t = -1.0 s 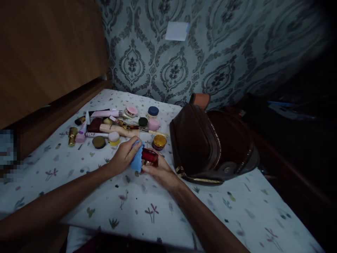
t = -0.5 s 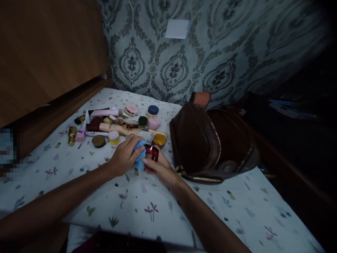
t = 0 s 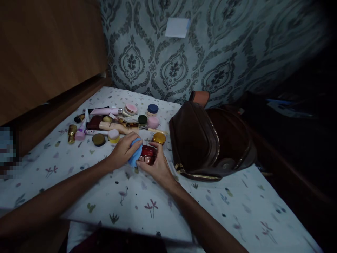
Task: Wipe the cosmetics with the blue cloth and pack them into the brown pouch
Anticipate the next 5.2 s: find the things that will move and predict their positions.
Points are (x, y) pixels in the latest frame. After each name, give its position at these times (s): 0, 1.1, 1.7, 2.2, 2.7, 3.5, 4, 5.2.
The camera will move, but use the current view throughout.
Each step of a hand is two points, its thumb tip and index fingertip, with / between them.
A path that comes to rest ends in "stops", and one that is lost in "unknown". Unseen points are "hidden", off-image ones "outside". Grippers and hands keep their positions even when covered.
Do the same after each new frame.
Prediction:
blue cloth: (135, 153) (137, 152) (134, 153) (134, 154) (131, 151) (126, 151) (135, 155) (217, 128)
red perfume bottle: (148, 155) (148, 153) (148, 152) (145, 154) (142, 155) (134, 158) (148, 144) (285, 139)
left hand: (142, 141)/(139, 147) (144, 142)/(141, 144) (143, 142)/(142, 146) (145, 144)/(144, 145) (141, 139)/(141, 142) (142, 141)/(139, 145) (140, 136)/(145, 140) (246, 110)/(224, 113)
right hand: (137, 162)/(149, 145) (143, 159)/(146, 143) (138, 161)/(147, 142) (139, 164)/(141, 147) (139, 164)/(141, 146) (136, 170)/(138, 150) (143, 156)/(151, 140) (233, 149)/(249, 106)

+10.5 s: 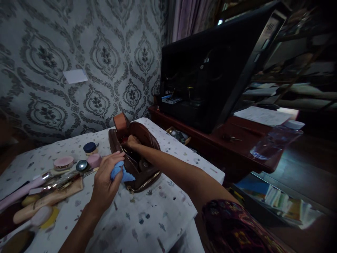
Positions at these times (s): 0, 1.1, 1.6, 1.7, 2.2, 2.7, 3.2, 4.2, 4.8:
right hand: (121, 146)/(128, 142) (119, 144)/(131, 136) (124, 155)/(129, 151) (124, 156)/(128, 151) (121, 143)/(128, 146) (118, 143)/(127, 143) (117, 145)/(126, 143) (125, 144)/(128, 145) (124, 156)/(128, 150)

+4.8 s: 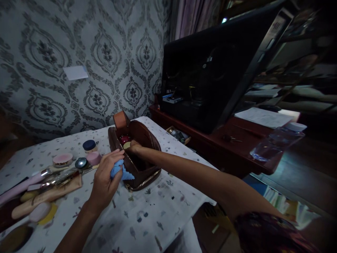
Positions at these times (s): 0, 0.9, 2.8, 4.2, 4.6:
right hand: (124, 154)/(128, 148) (122, 150)/(129, 144) (121, 145)/(127, 141) (130, 157)/(133, 151) (125, 152)/(132, 149)

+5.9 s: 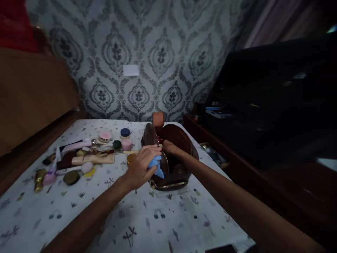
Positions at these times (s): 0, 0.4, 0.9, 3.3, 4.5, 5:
right hand: (156, 147)/(160, 148) (155, 146)/(160, 148) (156, 149)/(161, 141) (157, 153)/(159, 150) unknown

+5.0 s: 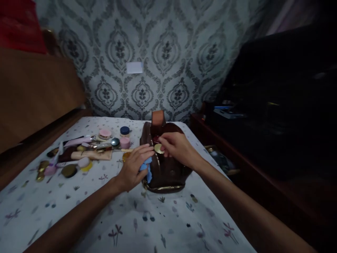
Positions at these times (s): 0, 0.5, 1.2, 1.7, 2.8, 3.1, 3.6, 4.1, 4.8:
blue cloth: (146, 168) (130, 161) (123, 145) (125, 145) (113, 178) (108, 181) (111, 181) (107, 173) (108, 175)
round pink jar: (125, 143) (125, 143) (125, 143) hidden (122, 177) (121, 178) (124, 176) (122, 174) (120, 177)
left hand: (145, 165)/(155, 154) (129, 157)/(135, 149) (123, 144)/(126, 137) (130, 145)/(129, 138) (119, 170)/(121, 168) (117, 167)/(117, 171) (118, 179)/(120, 168) (110, 175)/(114, 158) (112, 171)/(114, 171)
right hand: (158, 139)/(157, 147) (126, 189)/(121, 192) (120, 193)/(119, 197) (119, 195)/(121, 198) (119, 185)/(118, 166) (119, 186)/(118, 169) (117, 185)/(120, 169) (116, 182)/(121, 168) (115, 187)/(119, 170)

